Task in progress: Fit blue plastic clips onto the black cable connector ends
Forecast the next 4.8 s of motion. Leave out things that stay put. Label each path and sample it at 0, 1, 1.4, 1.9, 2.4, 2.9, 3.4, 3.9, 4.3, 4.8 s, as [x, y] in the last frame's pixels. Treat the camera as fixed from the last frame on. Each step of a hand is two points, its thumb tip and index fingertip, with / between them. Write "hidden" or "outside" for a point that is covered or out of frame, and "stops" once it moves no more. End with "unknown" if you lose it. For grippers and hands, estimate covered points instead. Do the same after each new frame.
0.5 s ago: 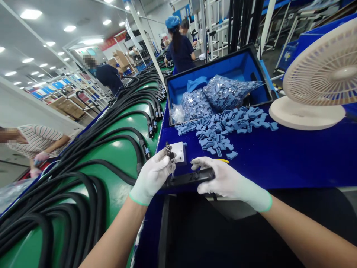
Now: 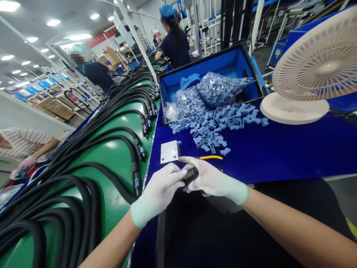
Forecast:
black corrugated cable with connector: [167, 186] [116, 142] [134, 134] [139, 131] [137, 133] [108, 166] [128, 172] stops
black corrugated cable with connector: hidden hidden hidden hidden hidden hidden outside [68, 187] [150, 203] [156, 196]
yellow and black pliers: [208, 158] [208, 158] [208, 158] [208, 158] [208, 158] [208, 158] [208, 158] [208, 158] [208, 158] [191, 162]
blue plastic clip: [225, 151] [220, 148] [205, 153] [150, 149] [149, 149] [117, 180] [130, 189] stops
left hand: [183, 180]/[191, 174] [142, 141]/[141, 138] [154, 135]/[153, 133] [156, 136]/[155, 132] [155, 136]/[154, 132] [127, 162]/[127, 165] outside/[93, 262] unknown
right hand: [190, 189]/[178, 160] [228, 154]/[221, 151] [208, 156]/[206, 152] [157, 153]/[165, 152] [157, 153]/[163, 153] [158, 157]/[159, 154] [160, 158]/[158, 156] [135, 248]/[124, 218] [186, 218]/[188, 213] [197, 168]/[199, 170]

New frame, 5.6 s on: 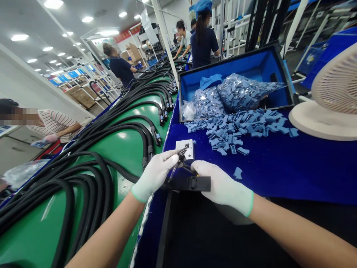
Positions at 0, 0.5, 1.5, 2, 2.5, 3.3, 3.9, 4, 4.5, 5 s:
black corrugated cable with connector: [168, 184] [176, 177] [175, 186] [178, 169] [146, 138] [150, 134] [153, 133] [138, 138] [141, 167] [141, 167]
black corrugated cable with connector: hidden hidden hidden hidden hidden hidden hidden hidden [106, 257] [87, 184]
yellow and black pliers: [190, 170] [197, 169] [210, 166] stops
blue plastic clip: [238, 173] [238, 173] [238, 173] [238, 173] [240, 170] [205, 151] [165, 146] [148, 154] [137, 187] [137, 187]
left hand: [180, 156]/[183, 149] [184, 152]/[185, 146] [189, 182]/[197, 175] [190, 178]/[188, 173] [157, 139]/[159, 138] unknown

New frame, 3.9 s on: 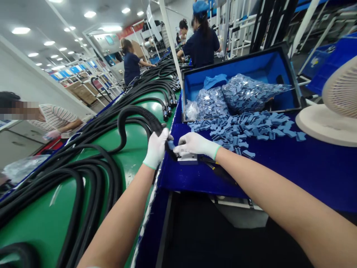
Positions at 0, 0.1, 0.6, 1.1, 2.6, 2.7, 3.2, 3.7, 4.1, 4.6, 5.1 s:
black corrugated cable with connector: [158, 131] [142, 136] [144, 166] stops
black corrugated cable with connector: hidden hidden [105, 255] [77, 189] [181, 197] [180, 195] [184, 195] [187, 196] [191, 193] [185, 192] [193, 183]
yellow and black pliers: [215, 169] [215, 169] [215, 169] [215, 169] [221, 159] [213, 168] [195, 173] [198, 176] [198, 176] [196, 173] [224, 168]
blue plastic clip: [171, 145] [153, 152] [141, 186] stops
left hand: [166, 130]/[166, 132] [155, 138]/[154, 142] [115, 249]/[107, 239] [92, 173]/[91, 152] [183, 177]/[183, 168] [181, 171]/[181, 163] [184, 167]/[183, 161] [186, 169]/[186, 162] [195, 157]/[196, 150] [194, 157]/[192, 149] [202, 175]/[206, 166]
right hand: [176, 150]/[183, 149] [178, 149]/[182, 149] [183, 149]/[182, 150] outside/[128, 217] [223, 170]/[222, 170] [224, 184]/[214, 179] [211, 187]/[188, 171] [208, 187]/[204, 190] [213, 188]/[207, 184] [208, 181]/[207, 182] [215, 186]/[209, 171]

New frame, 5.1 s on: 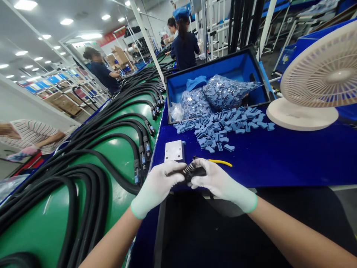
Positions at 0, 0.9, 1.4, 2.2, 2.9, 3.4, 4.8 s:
black corrugated cable with connector: [167, 181] [161, 167] [155, 150] [147, 130] [113, 186] [117, 184] [117, 184]
black corrugated cable with connector: hidden hidden hidden hidden hidden outside [158, 192]
yellow and black pliers: [215, 162] [215, 162] [215, 162] [215, 162] [215, 162] [215, 162] [187, 170]
blue plastic clip: hidden hidden [229, 148] [163, 146] [140, 176] [119, 204] [119, 204]
left hand: [181, 173]/[186, 164] [181, 178]/[183, 179] unknown
right hand: [194, 182]/[189, 169] [192, 184]/[189, 167] [229, 149]/[227, 145] [163, 151]/[169, 151] [164, 151]/[166, 153] [166, 154]/[165, 154] [199, 175]/[194, 176]

